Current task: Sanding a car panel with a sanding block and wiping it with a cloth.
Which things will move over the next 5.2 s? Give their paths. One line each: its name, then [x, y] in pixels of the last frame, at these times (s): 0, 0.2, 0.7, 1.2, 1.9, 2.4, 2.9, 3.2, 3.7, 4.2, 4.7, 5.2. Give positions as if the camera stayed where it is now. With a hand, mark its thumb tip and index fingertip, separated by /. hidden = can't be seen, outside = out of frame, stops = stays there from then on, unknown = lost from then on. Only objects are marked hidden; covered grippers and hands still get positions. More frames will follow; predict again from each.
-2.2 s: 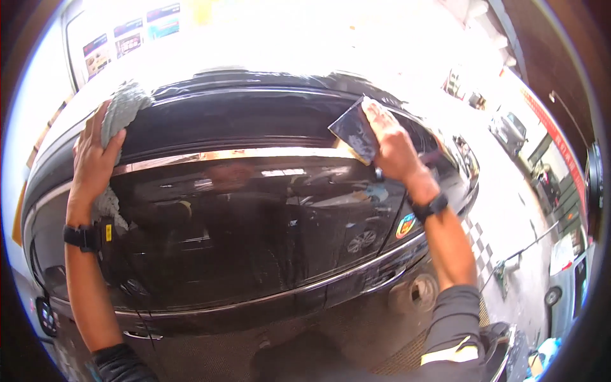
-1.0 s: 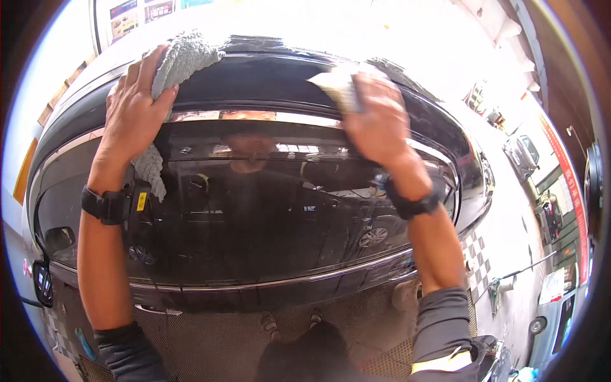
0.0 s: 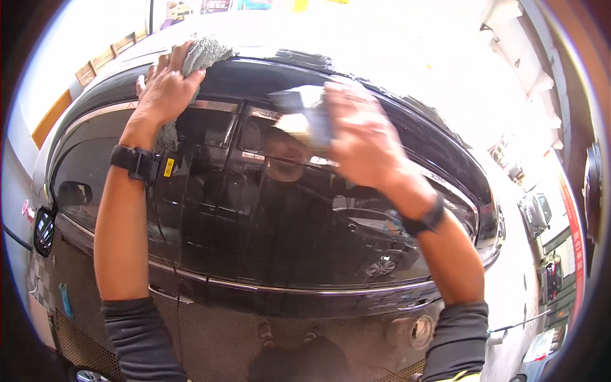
gray cloth: [202, 55] [202, 56] [195, 56] [189, 54] [256, 53] [264, 56] [243, 63] [228, 154] [242, 150] [237, 146] [272, 70] [266, 54]
sanding block with black sandpaper: [307, 115] [255, 104] [261, 113] [435, 173] [480, 199] [474, 181] [425, 134] [456, 159] [447, 145] [437, 134] [462, 155] [481, 189]
left hand: [196, 72]/[186, 42] [195, 72]/[186, 42] [184, 73]/[180, 44] [181, 72]/[170, 46] [251, 68]/[241, 37] [267, 71]/[250, 38] [250, 82]/[250, 53] [299, 75]/[272, 35] [311, 83]/[294, 40] [304, 82]/[293, 41] [286, 77]/[273, 41] [259, 75]/[248, 39]
right hand: [331, 126]/[332, 95] [284, 116]/[277, 72] [287, 126]/[296, 74] [434, 181]/[452, 160] [488, 205]/[484, 196] [466, 190]/[476, 171] [419, 156]/[437, 124] [441, 175]/[457, 152] [434, 165]/[444, 143] [420, 154]/[427, 133] [445, 172]/[451, 154] [467, 204]/[476, 189]

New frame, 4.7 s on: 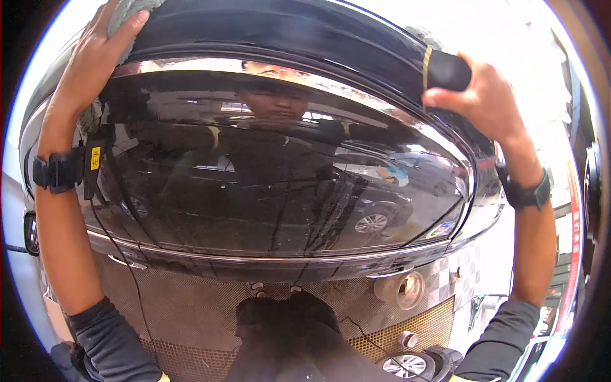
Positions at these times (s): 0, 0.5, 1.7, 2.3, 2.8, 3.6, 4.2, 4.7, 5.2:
gray cloth: [129, 17] [134, 2] [99, 25] [120, 16] [195, 2] [97, 32] [90, 39] [85, 39] [83, 40]
sanding block with black sandpaper: [447, 73] [482, 136] [473, 162] [478, 142] [319, 29] [321, 15] [270, 11] [444, 86] [411, 67]
left hand: [138, 17]/outside [121, 28]/outside [89, 46]/[89, 40] [118, 30]/[113, 17] [158, 37]/outside [86, 47]/[87, 20] [79, 56]/[80, 29] [68, 67]/[72, 38] [66, 66]/[70, 37]
right hand: [414, 97]/[429, 73] [461, 155]/[475, 135] [458, 172]/[477, 153] [479, 159]/[483, 156] [332, 58]/[324, 28] [308, 39]/[309, 33] [295, 34]/[277, 10] [448, 104]/[440, 76] [408, 82]/[408, 54]

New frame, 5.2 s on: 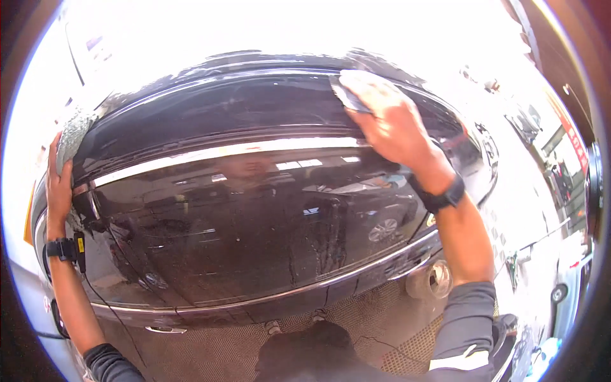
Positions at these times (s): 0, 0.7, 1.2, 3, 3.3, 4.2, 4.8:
gray cloth: [73, 137] [82, 129] [79, 134] [54, 163] [50, 171] [53, 169] [54, 165]
sanding block with black sandpaper: [353, 94] [141, 123] [114, 142] [94, 135] [82, 153] [141, 107] [95, 130]
left hand: [64, 163]/[59, 135] [78, 149]/[68, 123] [77, 153]/[67, 125] [54, 182]/[43, 160] [52, 187]/[42, 164] [53, 185]/[42, 162] [55, 183]/[42, 160]
right hand: [354, 107]/[347, 83] [151, 148]/[144, 121] [126, 158]/[116, 136] [96, 158]/[97, 144] [87, 161]/[87, 146] [136, 131]/[141, 109] [98, 151]/[98, 131]

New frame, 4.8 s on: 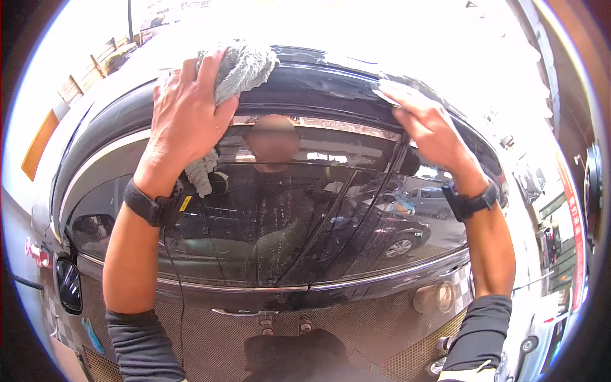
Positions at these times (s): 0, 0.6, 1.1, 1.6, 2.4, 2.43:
gray cloth: [241, 71] [225, 75] [166, 66] [428, 125] [480, 263] [478, 266]
sanding block with black sandpaper: [391, 95] [443, 133] [403, 372] [408, 368] [439, 374] [438, 369]
left hand: [221, 95]/[215, 50] [207, 94]/[203, 52] [164, 81]/[158, 57] [422, 135]/[431, 113] [484, 249]/[485, 247] [483, 254]/[484, 252]
right hand: [392, 115]/[380, 93] [446, 152]/[442, 133] [410, 365]/[409, 367] [412, 362]/[409, 364] [443, 375]/[443, 374] [445, 371]/[444, 370]

